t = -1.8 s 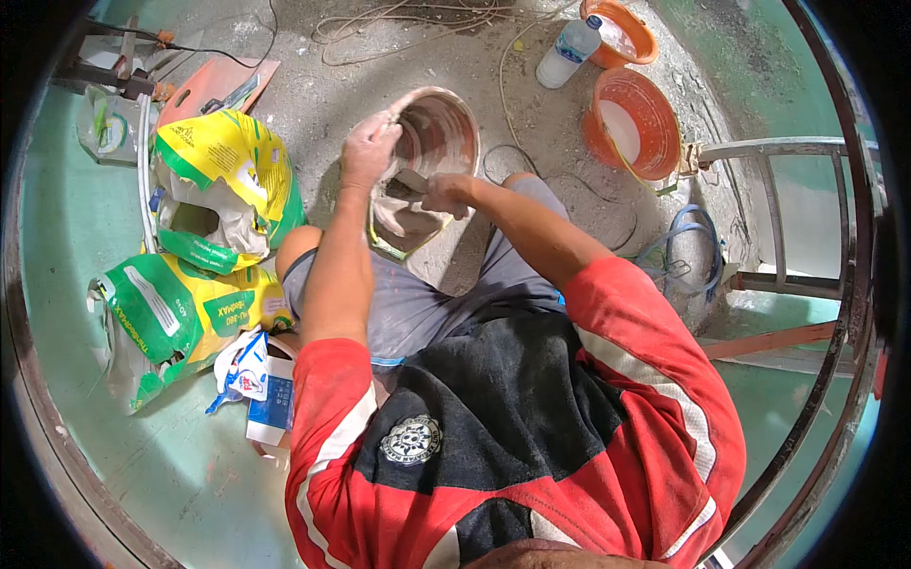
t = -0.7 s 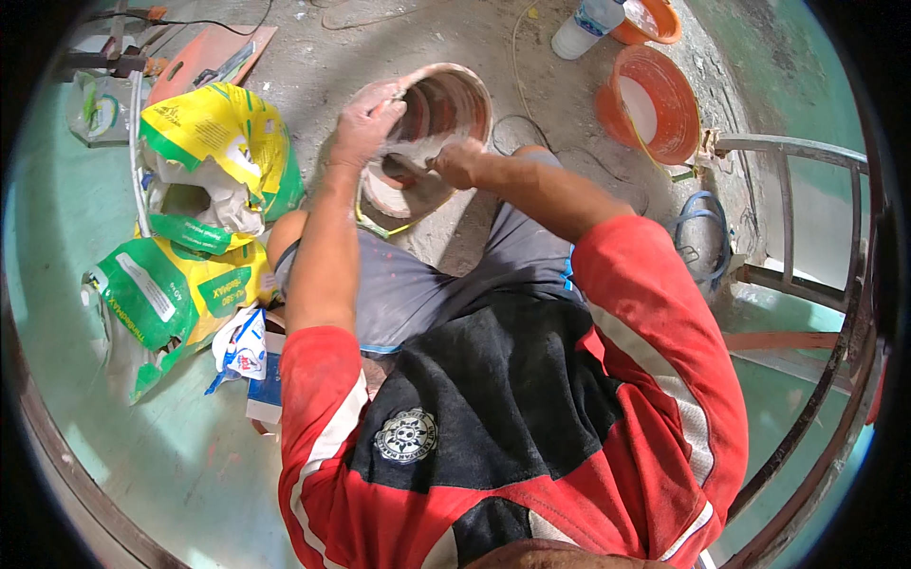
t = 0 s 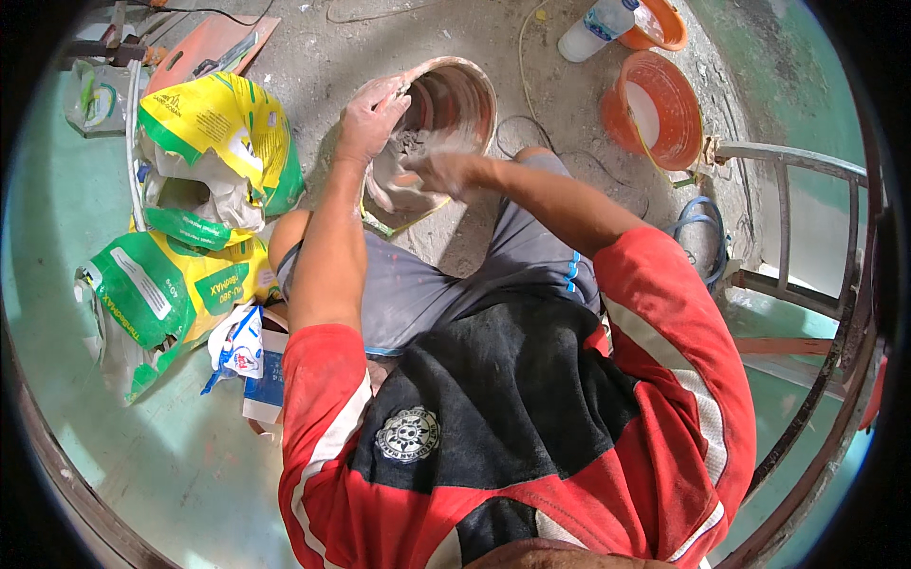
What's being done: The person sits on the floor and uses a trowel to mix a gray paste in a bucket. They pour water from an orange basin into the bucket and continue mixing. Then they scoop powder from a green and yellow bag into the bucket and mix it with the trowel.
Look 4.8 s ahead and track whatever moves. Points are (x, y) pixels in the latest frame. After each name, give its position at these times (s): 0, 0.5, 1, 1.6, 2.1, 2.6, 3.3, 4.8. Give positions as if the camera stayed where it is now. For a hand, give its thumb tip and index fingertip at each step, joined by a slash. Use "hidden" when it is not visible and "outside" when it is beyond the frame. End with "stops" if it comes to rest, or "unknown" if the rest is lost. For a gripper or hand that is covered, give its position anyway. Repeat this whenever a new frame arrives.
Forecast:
paste-coated mixing bucket with yellow handle: (430, 137) (434, 136) (434, 130) (434, 130) (417, 123) (427, 121) stops
metal trowel: (408, 165) (464, 148) (474, 167) (444, 170) (492, 135) (471, 118) (428, 85) (480, 116)
left hand: (405, 100)/(398, 81) (426, 94)/(420, 77) (422, 90)/(410, 73) (445, 94)/(440, 77) (384, 81)/(375, 67) (398, 80)/(385, 67) (396, 84)/(387, 69) (416, 78)/(403, 66)
right hand: (422, 189)/(410, 179) (499, 169)/(491, 165) (513, 183)/(520, 177) (470, 191)/(465, 186) (525, 163)/(525, 155) (503, 150)/(501, 144) (433, 107)/(444, 107) (508, 137)/(505, 136)

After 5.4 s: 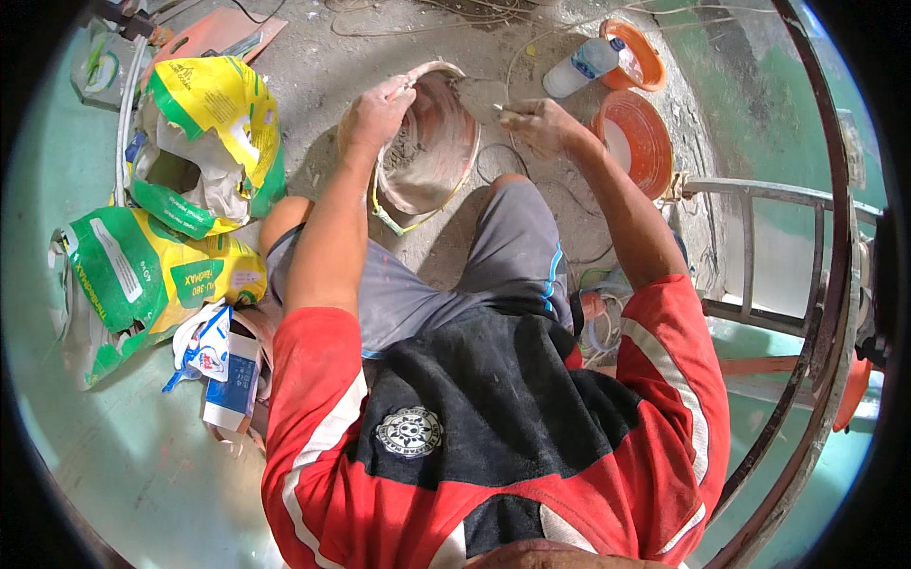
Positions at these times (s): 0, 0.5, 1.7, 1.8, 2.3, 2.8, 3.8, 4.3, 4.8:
paste-coated mixing bucket with yellow handle: (423, 138) (424, 138) (383, 115) (378, 113) (408, 127) (422, 140) (415, 126) (414, 118) (417, 129)
metal trowel: (487, 100) (498, 116) (472, 125) (469, 129) (464, 193) (466, 113) (493, 120) (482, 160) (485, 99)
left hand: (407, 96)/(395, 85) (415, 95)/(403, 83) (421, 180)/(427, 206) (392, 164)/(392, 181) (355, 123)/(348, 110) (401, 123)/(410, 84) (405, 107)/(407, 68) (362, 97)/(363, 66) (403, 97)/(413, 65)
right hand: (504, 122)/(503, 118) (513, 148)/(512, 130) (482, 168)/(483, 148) (481, 172)/(480, 151) (476, 202)/(469, 203) (494, 150)/(493, 140) (513, 169)/(508, 157) (520, 194)/(501, 176) (516, 149)/(500, 125)

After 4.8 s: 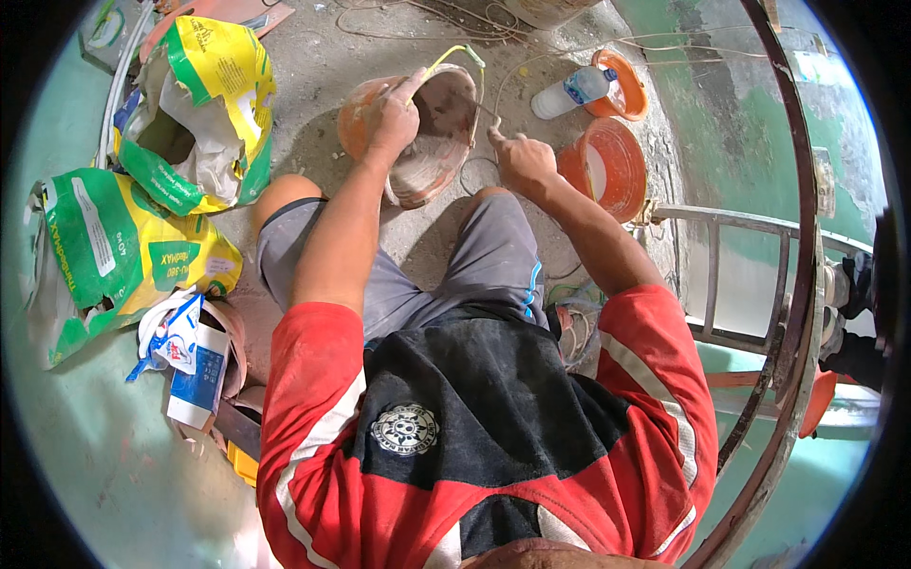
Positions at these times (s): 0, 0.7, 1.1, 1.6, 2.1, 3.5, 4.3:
paste-coated mixing bucket with yellow handle: (416, 134) (420, 115) (419, 119) (424, 121) (420, 133) (426, 145) (433, 145)
metal trowel: (484, 114) (576, 121) (574, 130) (549, 166) (496, 155) (498, 129) (498, 159)
left hand: (406, 101)/(422, 71) (422, 82)/(408, 82) (410, 93)/(416, 76) (389, 99)/(395, 64) (379, 102)/(399, 69) (391, 110)/(410, 86) (423, 109)/(447, 89)
right hand: (507, 165)/(494, 140) (560, 172)/(573, 148) (588, 192)/(588, 151) (561, 224)/(563, 183) (512, 185)/(504, 168) (513, 183)/(513, 151) (519, 195)/(511, 181)

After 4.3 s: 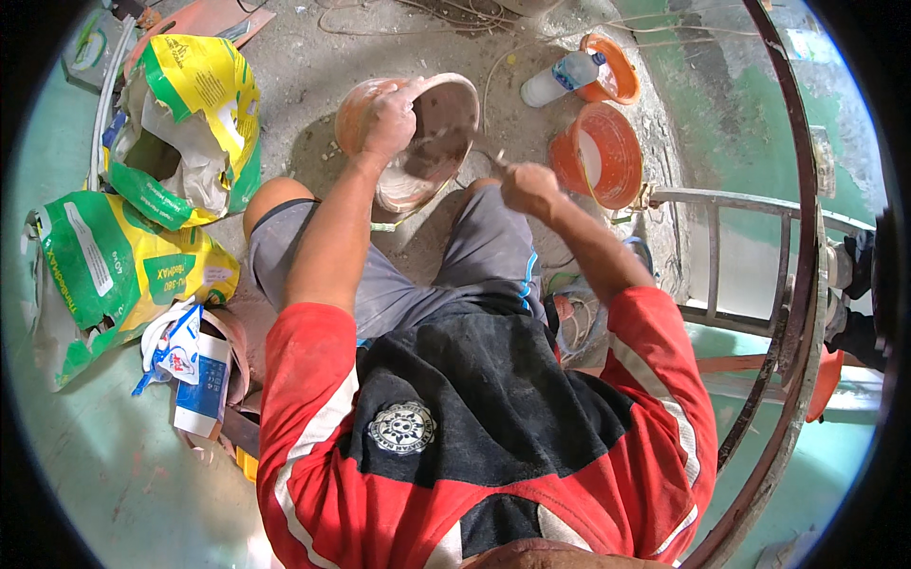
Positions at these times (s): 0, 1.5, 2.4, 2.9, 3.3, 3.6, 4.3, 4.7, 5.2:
paste-coated mixing bucket with yellow handle: (416, 139) (408, 130) (411, 129) (416, 137) (394, 129) (396, 127) (393, 125) (402, 131) (404, 131)
metal trowel: (485, 148) (420, 153) (405, 135) (392, 155) (401, 119) (356, 149) (347, 140) (363, 117) (360, 133)
left hand: (403, 104)/(426, 81) (387, 98)/(398, 70) (381, 96)/(392, 74) (387, 99)/(398, 78) (344, 101)/(349, 73) (343, 103)/(347, 75) (343, 103)/(348, 76) (353, 103)/(354, 75) (360, 102)/(363, 76)
right hand: (508, 183)/(500, 169) (449, 183)/(440, 177) (417, 167)/(416, 156) (402, 181)/(401, 173) (393, 151)/(390, 139) (380, 166)/(379, 159) (370, 170)/(366, 165) (372, 155)/(369, 147) (385, 161)/(381, 160)

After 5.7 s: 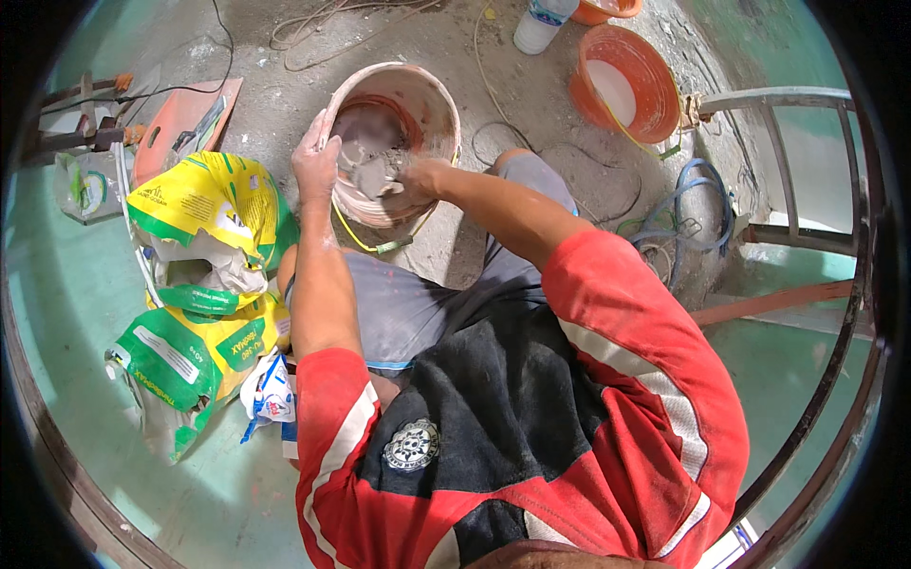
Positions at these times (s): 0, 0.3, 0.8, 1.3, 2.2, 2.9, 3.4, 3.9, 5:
metal trowel: (377, 178) (366, 163) (389, 173) (377, 175) (397, 122) (462, 98) (471, 102) (466, 123) (457, 155)
left hand: (336, 137)/(324, 113) (337, 134)/(323, 113) (332, 127)/(317, 115) (333, 131)/(318, 119) (365, 122)/(349, 106) (364, 117)/(349, 102) (362, 115)/(348, 100) (349, 118)/(334, 105) (320, 124)/(306, 115)
right hand: (406, 188)/(403, 184) (394, 183)/(392, 178) (414, 184)/(414, 182) (406, 194)/(403, 186) (424, 171)/(420, 162) (509, 113)/(518, 112) (512, 133)/(511, 121) (495, 139)/(504, 149) (510, 170)/(489, 152)

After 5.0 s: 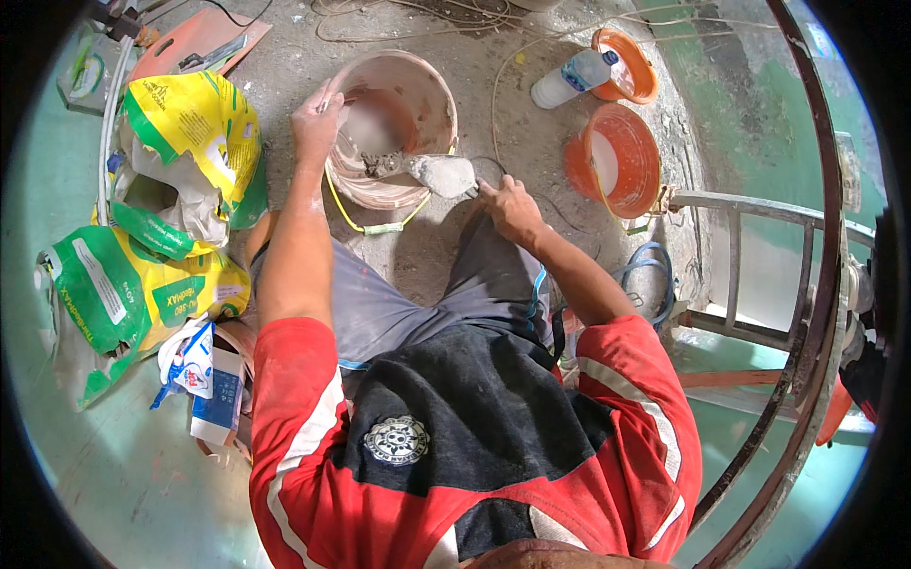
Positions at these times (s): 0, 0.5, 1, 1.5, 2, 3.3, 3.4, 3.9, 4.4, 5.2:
paste-coated mixing bucket with yellow handle: (390, 131) (393, 129) (404, 140) (412, 141) (411, 139) (416, 143) (415, 144) (397, 137) stops
metal trowel: (451, 176) (521, 183) (484, 108) (467, 152) (420, 133) (428, 109) (409, 120) (398, 152) (376, 138) (367, 163)
left hand: (342, 96)/(331, 82) (346, 95)/(334, 84) (377, 100)/(366, 84) (387, 98)/(377, 81) (381, 98)/(370, 81) (383, 103)/(372, 83) (383, 103)/(373, 83) (355, 97)/(345, 83) (351, 103)/(341, 87) (360, 102)/(350, 86)
right hand: (495, 206)/(482, 183) (555, 226)/(545, 203) (499, 143)/(508, 134) (497, 176)/(498, 166) (438, 159)/(439, 160) (428, 126)/(428, 131) (421, 130)/(420, 132) (401, 161)/(403, 163) (368, 167)/(369, 158) (384, 186)/(384, 183)

